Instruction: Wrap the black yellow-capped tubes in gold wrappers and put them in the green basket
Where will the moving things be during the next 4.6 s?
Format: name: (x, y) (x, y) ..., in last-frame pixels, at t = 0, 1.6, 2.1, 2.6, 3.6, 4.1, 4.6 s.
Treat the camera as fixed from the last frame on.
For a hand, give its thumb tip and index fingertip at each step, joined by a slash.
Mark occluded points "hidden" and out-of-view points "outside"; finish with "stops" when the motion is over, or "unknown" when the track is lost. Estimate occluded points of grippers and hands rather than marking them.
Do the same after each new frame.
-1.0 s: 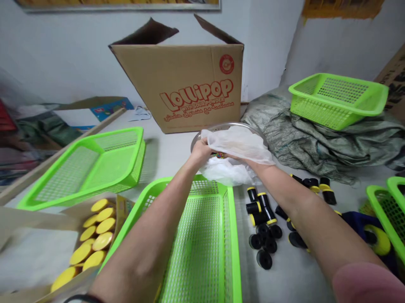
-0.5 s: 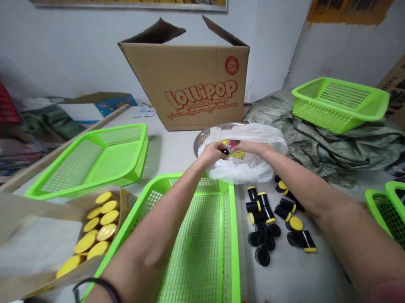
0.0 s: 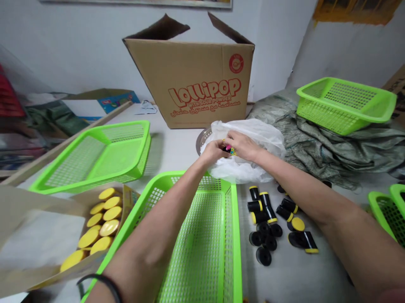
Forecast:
green basket of black tubes: (399, 198) (399, 198) (399, 198) (399, 198) (399, 198) (399, 198) outside
green basket of yellow caps: (386, 221) (386, 221) (386, 221) (386, 221) (386, 221) (386, 221) outside

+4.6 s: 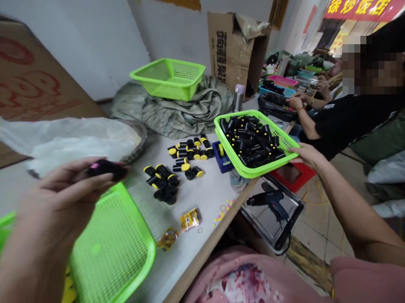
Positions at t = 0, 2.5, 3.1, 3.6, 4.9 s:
black tube: hidden outside outside outside (184, 232)
green basket of black tubes: (255, 141) (80, 127) outside outside (72, 163)
green basket of yellow caps: (248, 162) (116, 153) (110, 150) hidden (103, 167)
right hand: (283, 150)/(287, 148) (114, 107)/(121, 106) (113, 121)/(116, 121) unknown

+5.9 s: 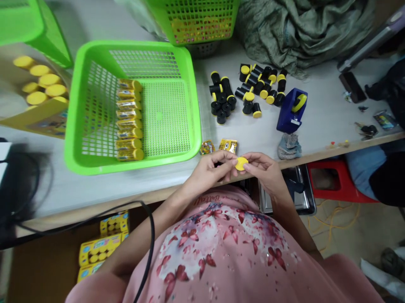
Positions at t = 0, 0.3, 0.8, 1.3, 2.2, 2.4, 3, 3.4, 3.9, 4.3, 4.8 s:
black tube: (239, 167) (238, 168) (235, 165) (225, 169) (233, 159) (231, 160) (229, 162) (232, 162) (228, 165) (230, 162) (210, 155)
yellow cap: (241, 163) (240, 164) (237, 162) (226, 165) (237, 153) (235, 155) (233, 158) (234, 154) (229, 160) (232, 157) (211, 154)
left hand: (242, 162)/(240, 165) (241, 167)/(240, 165) (237, 153)/(237, 159) (223, 144)/(238, 137) (236, 166)/(236, 150) (235, 168)/(234, 150) (234, 170)/(233, 150) (234, 175)/(234, 152) (230, 175)/(231, 161) (234, 172)/(235, 152) (213, 163)/(212, 150)
right hand: (243, 168)/(243, 159) (238, 167)/(242, 162) (242, 168)/(237, 157) (228, 175)/(221, 160) (231, 167)/(234, 147) (237, 164)/(231, 150) (238, 166)/(232, 156) (232, 169)/(232, 150) (233, 171)/(227, 155) (234, 168)/(232, 155) (257, 154)/(252, 150)

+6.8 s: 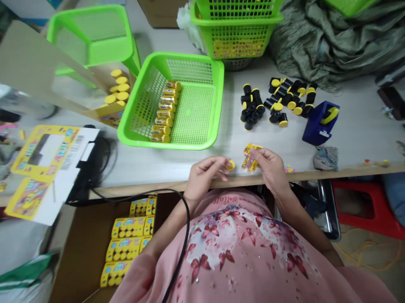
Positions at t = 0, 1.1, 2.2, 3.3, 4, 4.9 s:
black tube: (230, 166) (230, 165) (240, 157) (231, 160) (234, 164) (230, 157)
yellow cap: (231, 165) (231, 163) (245, 151) (233, 157) (236, 156) (235, 153)
gold wrapper: (249, 162) (219, 165) (222, 170) (224, 162) (234, 165) (229, 157)
left hand: (227, 163)/(229, 165) (224, 169)/(219, 166) (224, 169)/(219, 170) (232, 165)/(227, 159) (235, 163)/(231, 153) (237, 163)/(229, 147)
right hand: (248, 153)/(251, 161) (237, 167)/(232, 158) (243, 155)/(240, 147) (235, 165)/(234, 158) (231, 174)/(234, 150) (232, 167)/(238, 145)

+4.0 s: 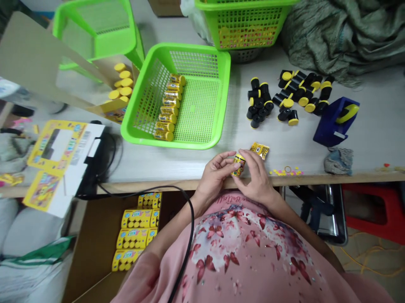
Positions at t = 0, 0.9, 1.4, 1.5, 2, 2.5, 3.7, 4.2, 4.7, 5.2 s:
black tube: (239, 165) (234, 158) (242, 168) (241, 169) (231, 163) (183, 130) (181, 136) stops
yellow cap: (240, 157) (240, 153) (244, 159) (243, 161) (215, 144) (193, 130) (188, 136) stops
gold wrapper: (239, 166) (233, 158) (241, 169) (240, 171) (231, 163) (182, 130) (180, 136) stops
gold wrapper: (259, 151) (259, 151) (259, 151) (259, 151) (259, 151) (259, 151) (257, 151) (251, 149) (251, 155) (248, 152)
left hand: (240, 165)/(235, 153) (242, 164)/(234, 146) (241, 165)/(245, 165) (242, 167)/(244, 165) (241, 169)/(236, 155) (223, 173)/(229, 164) (257, 158)/(252, 151) (250, 155)/(252, 152) (252, 157)/(252, 150) (253, 157)/(246, 149)
right hand: (235, 175)/(239, 150) (237, 168)/(243, 145) (241, 175)/(246, 153) (240, 175)/(246, 154) (244, 173)/(227, 159) (187, 135)/(187, 131) (264, 158)/(266, 142) (258, 162)/(248, 153) (263, 153)/(260, 146) (256, 156)/(254, 158)

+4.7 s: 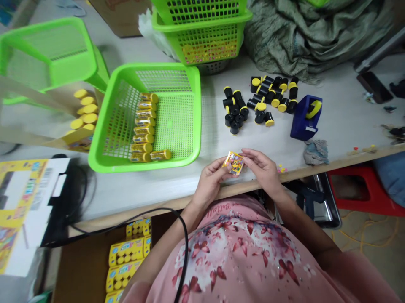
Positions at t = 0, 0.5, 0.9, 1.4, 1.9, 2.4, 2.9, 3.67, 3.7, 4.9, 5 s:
gold wrapper: (234, 163) (231, 160) (231, 169) (228, 169) (224, 170) (226, 172) (224, 171) (225, 175) stops
left hand: (234, 165)/(234, 158) (235, 164)/(228, 158) (229, 169)/(228, 165) (218, 170)/(215, 163) (217, 175)/(219, 173) (214, 165)/(217, 169) (222, 180)/(219, 182) (224, 174)/(222, 177) (223, 174)/(221, 176) (226, 179)/(224, 177) (226, 176)/(224, 172)
right hand: (244, 159)/(241, 152) (239, 163)/(238, 165) (260, 153)/(260, 155) (260, 156)/(258, 148) (234, 169)/(226, 169) (233, 165)/(227, 158) (232, 170)/(224, 169) (219, 166)/(225, 169) (221, 161)/(227, 162) (237, 174)/(230, 165) (235, 173)/(228, 164)

